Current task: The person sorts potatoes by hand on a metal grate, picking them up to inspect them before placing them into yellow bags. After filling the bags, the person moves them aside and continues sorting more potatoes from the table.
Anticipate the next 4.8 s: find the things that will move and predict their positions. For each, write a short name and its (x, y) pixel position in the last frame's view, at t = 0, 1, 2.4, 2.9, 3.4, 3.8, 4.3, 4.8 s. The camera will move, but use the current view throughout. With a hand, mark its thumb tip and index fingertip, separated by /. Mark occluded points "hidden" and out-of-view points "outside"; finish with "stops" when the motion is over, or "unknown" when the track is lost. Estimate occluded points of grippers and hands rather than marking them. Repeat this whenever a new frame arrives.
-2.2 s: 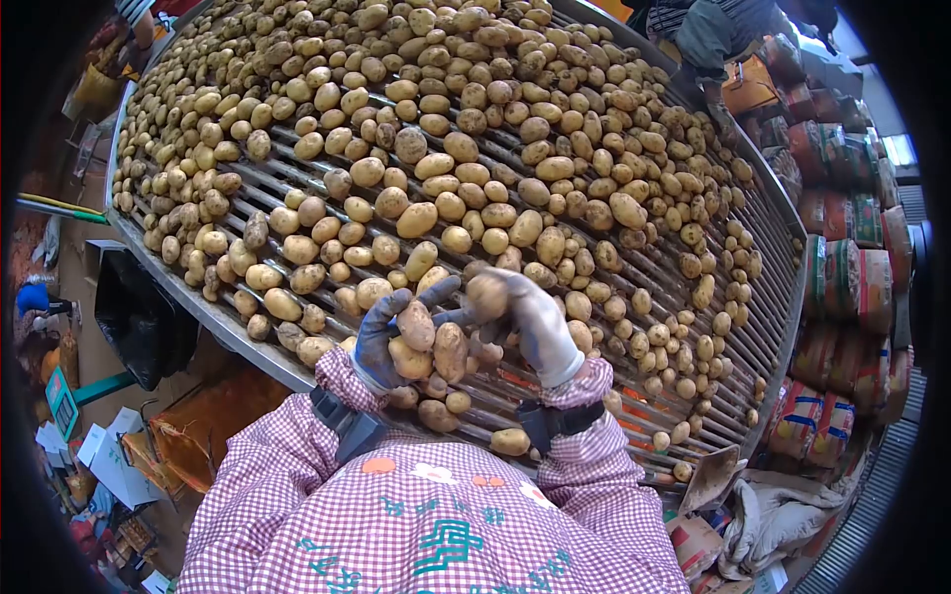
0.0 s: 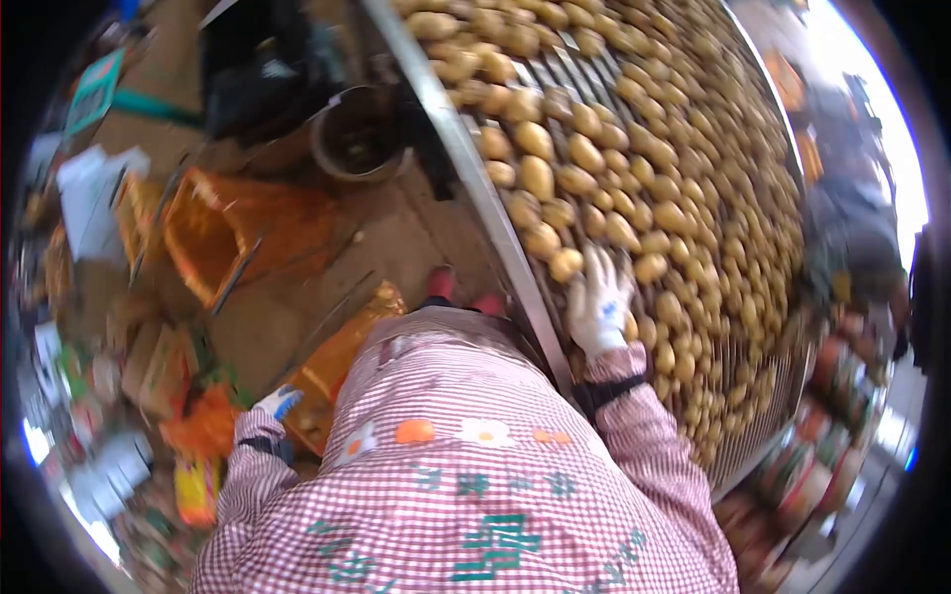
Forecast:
left hand: (299, 402)/(292, 386) (601, 353)/(622, 338) (608, 366)/(619, 347) (615, 372)/(634, 352) (649, 361)/(670, 343) (652, 268)/(668, 252) (578, 45)/(577, 16) (677, 184)/(693, 163)
right hand: (575, 279)/(588, 248) (689, 514)/(690, 497) (716, 413)/(727, 406) (702, 422)/(714, 422) (693, 361)/(712, 357) (676, 260)/(697, 244) (699, 351)/(717, 348) (685, 378)/(692, 380)

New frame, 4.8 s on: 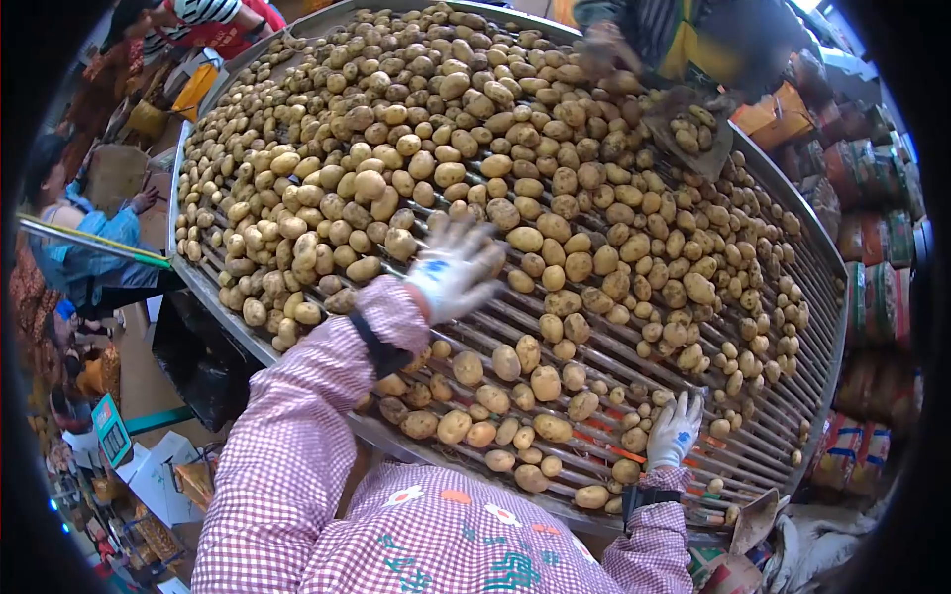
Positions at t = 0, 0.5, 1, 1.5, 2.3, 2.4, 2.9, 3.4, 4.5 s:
handful of potatoes: hidden hidden hidden hidden hidden hidden hidden (410, 310) (519, 442)
left hand: (493, 285)/(500, 241) (493, 257)/(498, 217) (340, 265)/(339, 232) (308, 188)/(300, 176) (394, 204)/(387, 182) (396, 209)/(392, 187) (402, 282)/(403, 250) (379, 282)/(420, 282) (520, 395)/(542, 381)
right hand: (671, 404)/(685, 395) (673, 406)/(686, 394) (677, 406)/(686, 396) (679, 406)/(687, 395) (678, 408)/(687, 397) (677, 408)/(687, 396) (675, 407)/(685, 396) (671, 404)/(683, 393) (599, 366)/(599, 335)

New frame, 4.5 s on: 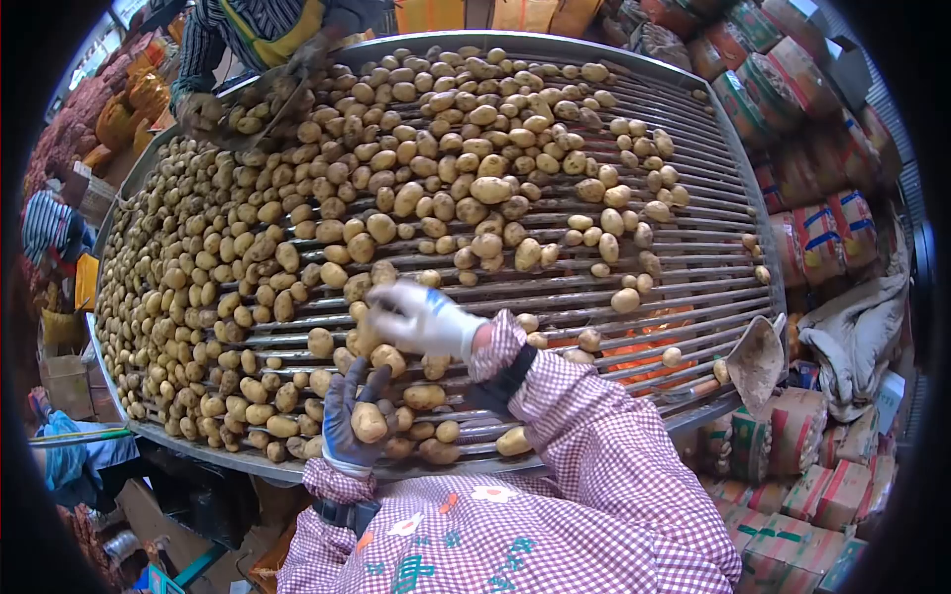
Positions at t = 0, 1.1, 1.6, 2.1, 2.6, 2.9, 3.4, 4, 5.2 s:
handful of potatoes: (369, 423) (428, 366) (428, 378) (413, 392) (396, 428) (361, 476) (312, 541) outside hidden
left hand: (339, 383)/(361, 361) (376, 347)/(427, 328) (374, 345)/(447, 340) (367, 364)/(416, 354) (359, 399)/(392, 374) (322, 458)/(347, 439) (275, 524)/(287, 519) outside (253, 536)/(253, 519)
right hand: (375, 322)/(375, 295) (520, 262)/(513, 239) (561, 198)/(568, 184) (480, 205)/(484, 175) (365, 387)/(349, 324) (359, 451)/(326, 403) (308, 520)/(261, 500) outside unknown

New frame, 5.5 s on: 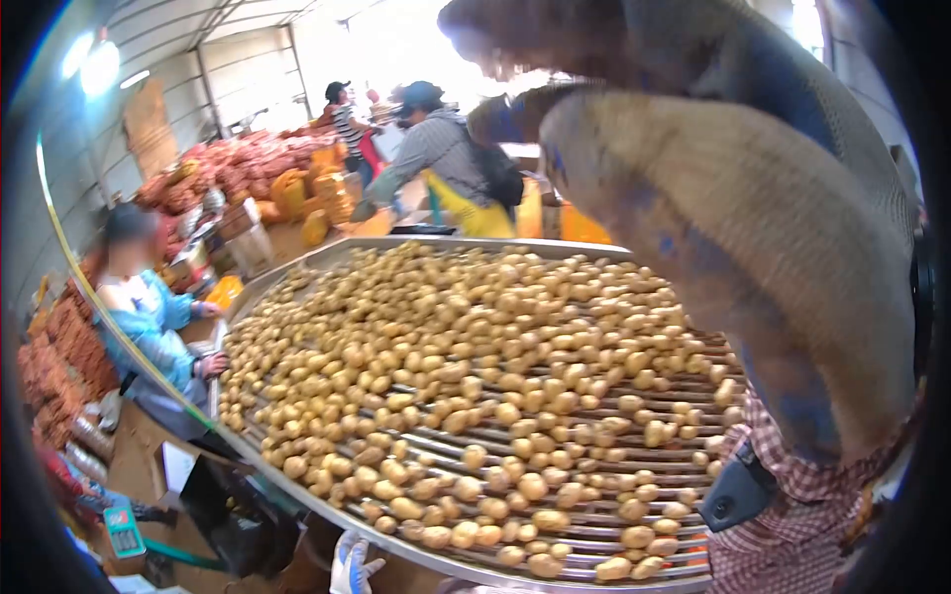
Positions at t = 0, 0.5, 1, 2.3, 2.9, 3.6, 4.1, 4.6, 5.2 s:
handful of potatoes: hidden hidden hidden hidden hidden (543, 517) (560, 498) (524, 512) (501, 530)
left hand: (357, 544)/(352, 529) (420, 518)/(402, 491) (410, 518)/(396, 489) (407, 519)/(397, 491) (407, 518)/(398, 493) (516, 480)/(557, 479) (566, 499)/(568, 479) (501, 488)/(526, 480) (476, 499)/(510, 486)
right hand: (580, 139)/(516, 32) (784, 315)/(798, 253) (696, 508)/(714, 495) (607, 390)/(603, 373) (578, 386)/(574, 375) (708, 373)/(724, 354) (625, 351)/(629, 333) (617, 383)/(615, 364) (505, 524)/(490, 490)

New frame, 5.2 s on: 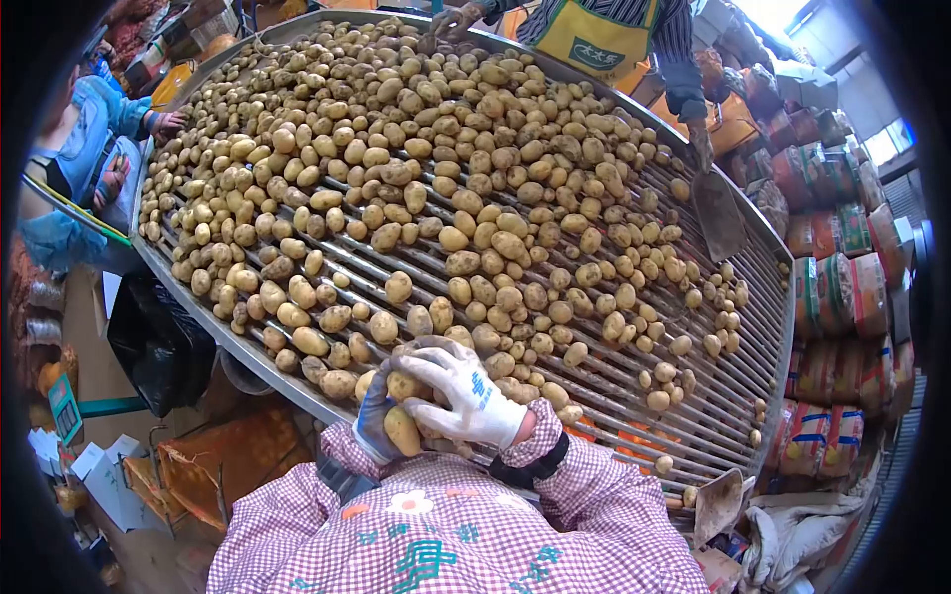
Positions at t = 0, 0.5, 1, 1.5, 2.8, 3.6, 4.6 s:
handful of potatoes: (407, 413) (383, 388) (394, 369) (304, 418) (192, 554) hidden hidden
left hand: (385, 359)/(429, 352) (329, 354)/(403, 347) (349, 339)/(409, 336) (274, 389)/(307, 369) (194, 574)/(183, 556) (183, 485)/(188, 475) (261, 294)/(274, 263)
right hand: (413, 409)/(403, 357) (591, 180)/(611, 162) (564, 214)/(574, 195) (324, 434)/(290, 386) (264, 381)/(243, 347) (264, 382)/(251, 344) (480, 307)/(506, 279)

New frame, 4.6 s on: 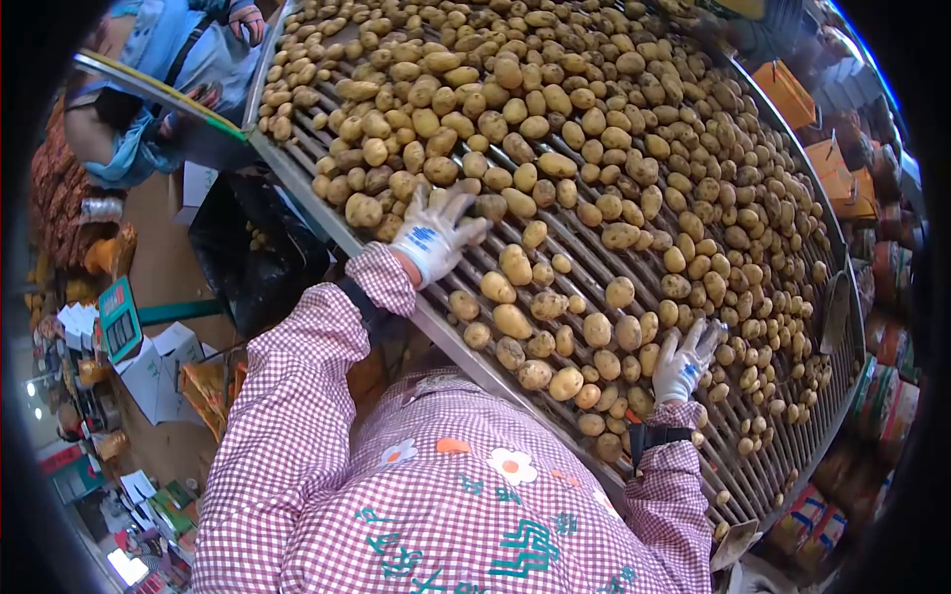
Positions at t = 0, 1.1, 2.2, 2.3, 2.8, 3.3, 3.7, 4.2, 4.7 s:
handful of potatoes: hidden hidden (471, 180) (457, 190) (398, 207) (391, 172) (413, 166) (404, 149) (379, 144)
left hand: (456, 252)/(484, 221) (485, 67)/(482, 45) (430, 143)/(480, 140) (417, 156)/(463, 150) (375, 174)/(419, 165) (371, 137)/(418, 139) (393, 127)/(444, 135) (379, 115)/(434, 116) (352, 119)/(397, 110)
right hand: (676, 335)/(705, 318) (677, 342)/(703, 327) (677, 338)/(704, 320) (678, 318)/(704, 299) (542, 169)/(553, 145) (534, 100)/(547, 84) (554, 120)/(557, 103) (492, 94)/(509, 77) (458, 91)/(469, 76)

